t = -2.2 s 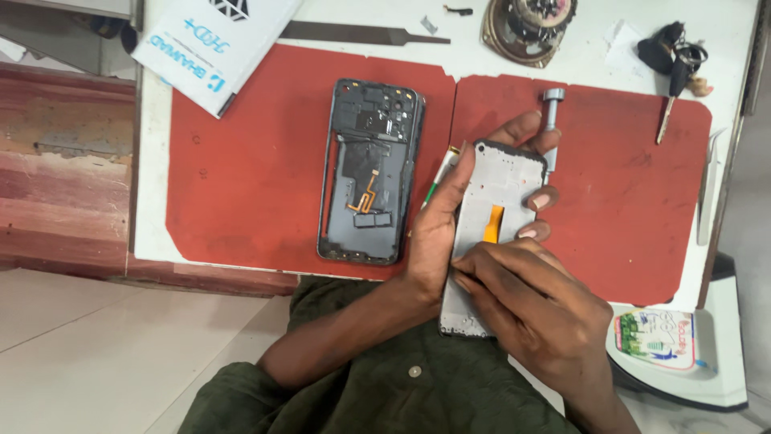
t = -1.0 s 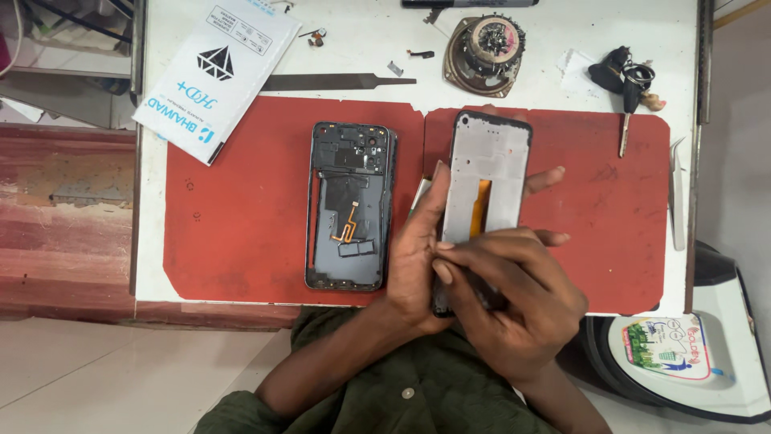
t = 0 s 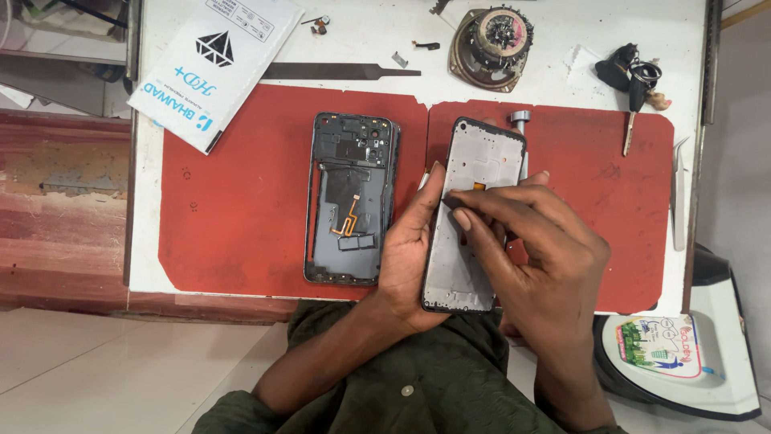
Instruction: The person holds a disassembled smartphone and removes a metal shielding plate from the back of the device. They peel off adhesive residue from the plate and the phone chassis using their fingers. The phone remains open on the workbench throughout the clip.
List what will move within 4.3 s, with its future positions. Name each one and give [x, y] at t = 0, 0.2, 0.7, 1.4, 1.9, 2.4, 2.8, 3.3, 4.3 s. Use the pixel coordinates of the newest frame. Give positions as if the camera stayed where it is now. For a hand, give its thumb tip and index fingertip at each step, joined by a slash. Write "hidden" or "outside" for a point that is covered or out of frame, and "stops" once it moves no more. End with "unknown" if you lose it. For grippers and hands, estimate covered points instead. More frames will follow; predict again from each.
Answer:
small dark scraper blade: [452, 201] [450, 199] [441, 209] hidden hidden hidden hidden hidden [434, 246]
left hand: [427, 174]/[479, 182] [428, 173]/[475, 187] [428, 173]/[485, 179] [421, 167]/[488, 164] [427, 173]/[488, 173] [424, 169]/[480, 168] [427, 171]/[488, 170] [424, 164]/[487, 175] [424, 166]/[497, 164]
right hand: [464, 214]/[468, 192] [463, 210]/[467, 189] [454, 219]/[463, 199] [439, 254]/[443, 233] [444, 267]/[446, 244] [440, 270]/[444, 246] [450, 275]/[447, 254] [443, 282]/[446, 261] [443, 261]/[449, 236]

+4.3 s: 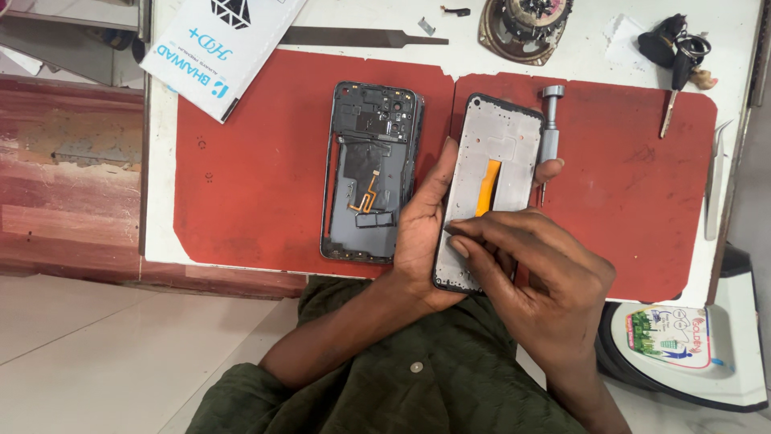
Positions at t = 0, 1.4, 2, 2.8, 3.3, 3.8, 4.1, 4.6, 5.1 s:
silver phone frame plate with orange flex cable: [488, 194] [487, 192] [485, 192] [480, 189] [486, 198] [483, 216] [509, 243] [500, 268] [507, 215]
left hand: [442, 145]/[521, 145] [446, 143]/[514, 161] [442, 142]/[512, 156] [437, 140]/[511, 144] [442, 143]/[518, 146] [433, 145]/[535, 139] [483, 181]/[561, 186] [469, 185]/[553, 222] [563, 327]/[498, 135]
right hand: [460, 244]/[467, 219] [453, 268]/[457, 248] [453, 269]/[458, 243] [450, 269]/[451, 245] [619, 214]/[618, 211] [749, 187]/[722, 184] [761, 198]/[711, 168] [609, 217]/[588, 230] [608, 174]/[577, 190]

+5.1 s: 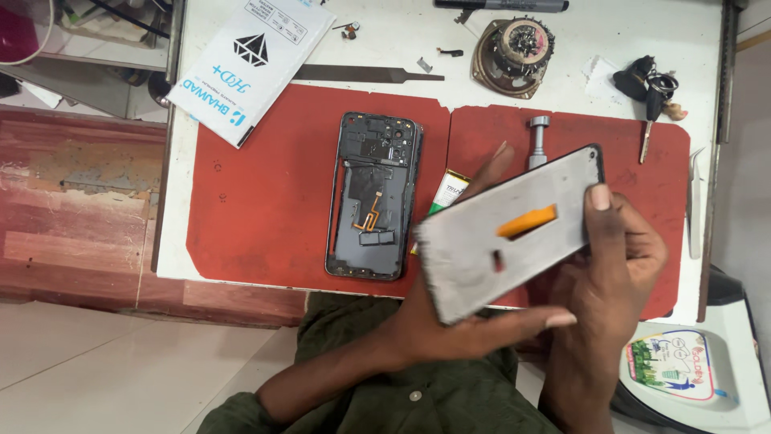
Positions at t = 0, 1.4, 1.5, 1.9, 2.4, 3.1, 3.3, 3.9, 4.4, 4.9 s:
silver phone frame plate with orange flex cable: [511, 234] [500, 241] [500, 241] [493, 240] [491, 243] [497, 254] [499, 255] [506, 256] [522, 286] [520, 282]
small dark scraper blade: hidden [477, 195] [474, 198] [456, 199] hidden hidden hidden [494, 183] hidden hidden
left hand: [568, 339]/[502, 160] [534, 285]/[459, 190] [532, 288]/[457, 185] [521, 280]/[470, 187] [520, 287]/[470, 197] [525, 294]/[477, 201] [526, 294]/[481, 201] [533, 310]/[486, 204] [536, 340]/[530, 252] [538, 338]/[525, 232]
right hand: [605, 197]/[576, 212] [484, 211]/[495, 188] [481, 212]/[493, 191] [468, 209]/[482, 191] [467, 211]/[476, 187] [508, 206]/[490, 179] [502, 206]/[489, 181] [507, 201]/[488, 183] [534, 213]/[476, 187] [498, 212]/[481, 190]

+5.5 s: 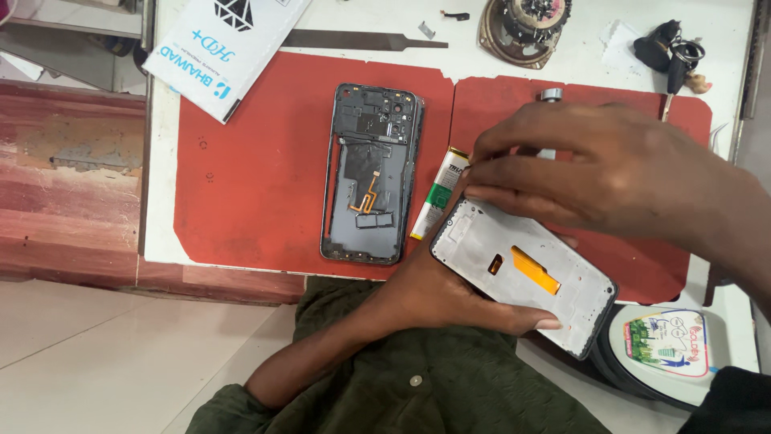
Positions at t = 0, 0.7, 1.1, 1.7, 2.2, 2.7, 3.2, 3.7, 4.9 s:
white dustbin swing lid with colourful sticker: [665, 344] [665, 344] [665, 344] [665, 344] [681, 334] [668, 342] [668, 342] [668, 342] [680, 343]
left hand: [540, 332]/[548, 236] [538, 335]/[550, 253] [534, 340]/[525, 234] [531, 339]/[522, 223] [529, 334]/[520, 216] [532, 335]/[522, 220] [551, 345]/[532, 225] [553, 341]/[534, 223] [545, 336]/[532, 222]
right hand: [493, 203]/[482, 173] [478, 186]/[471, 169] [593, 115]/[596, 113] [766, 300]/[739, 304] [655, 305]/[647, 312] [651, 316]/[657, 323] [614, 275]/[618, 258] [515, 243]/[520, 214] [636, 290]/[642, 305]

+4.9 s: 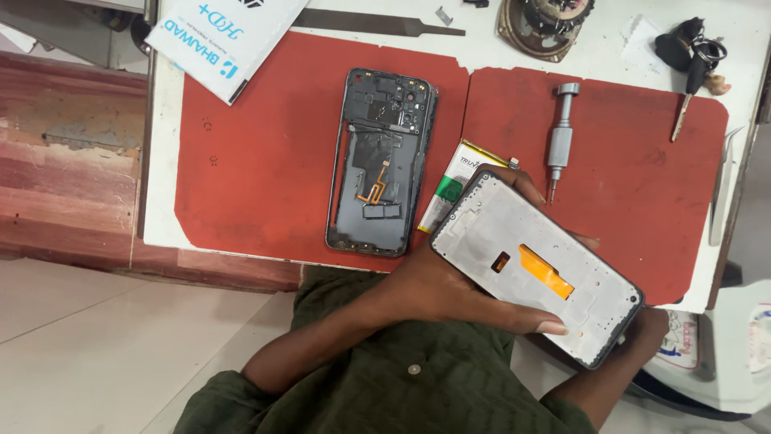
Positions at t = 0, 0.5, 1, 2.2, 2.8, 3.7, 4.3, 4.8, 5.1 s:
white dustbin swing lid with colourful sticker: [675, 341] [658, 341] [658, 341] [658, 341] [658, 341] [658, 341] [658, 341] [678, 340] [672, 339]
left hand: [546, 329]/[537, 218] [542, 331]/[534, 220] [548, 337]/[540, 219] [550, 344]/[551, 240] [541, 343]/[546, 262] [545, 339]/[546, 228] [551, 334]/[544, 218] [556, 327]/[545, 199] [550, 332]/[542, 194]
right hand: [630, 290]/[636, 306] [638, 313]/[654, 328] unknown

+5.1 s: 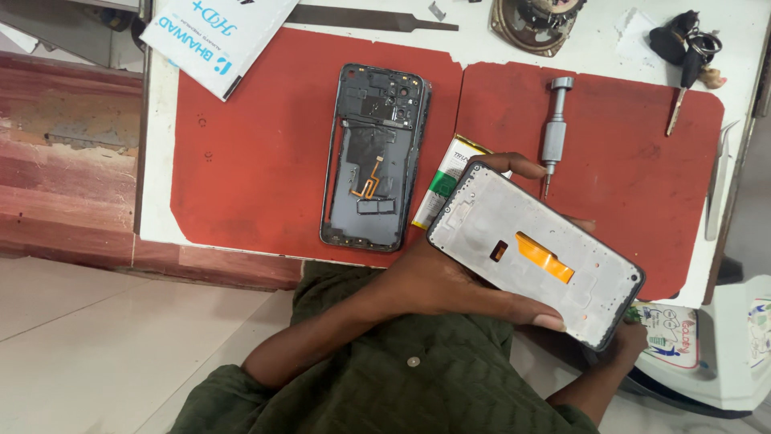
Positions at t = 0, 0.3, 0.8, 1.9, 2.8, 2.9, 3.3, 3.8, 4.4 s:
silver phone frame plate with orange flex cable: [535, 256] [527, 235] [522, 231] [501, 231] [493, 233] [493, 234] [477, 229] stops
small dark scraper blade: hidden hidden hidden [479, 204] [465, 176] [465, 174] [448, 173] [459, 169] [455, 172]
white dustbin swing lid with colourful sticker: [666, 334] [664, 337] [646, 333] stops
left hand: [542, 326]/[534, 188] [538, 310]/[524, 192] [544, 300]/[488, 156] [534, 291]/[463, 149] [522, 291]/[460, 139] [516, 289]/[460, 143] [504, 276]/[463, 142] [498, 278]/[462, 137] [507, 277]/[464, 138]
right hand: [608, 299]/[617, 310] [611, 317]/[614, 322] [765, 263]/[763, 250] [505, 217]/[513, 171] [473, 188]/[492, 166] [472, 187]/[491, 165] [458, 186]/[471, 155] [463, 184]/[473, 154] [461, 190]/[471, 161]

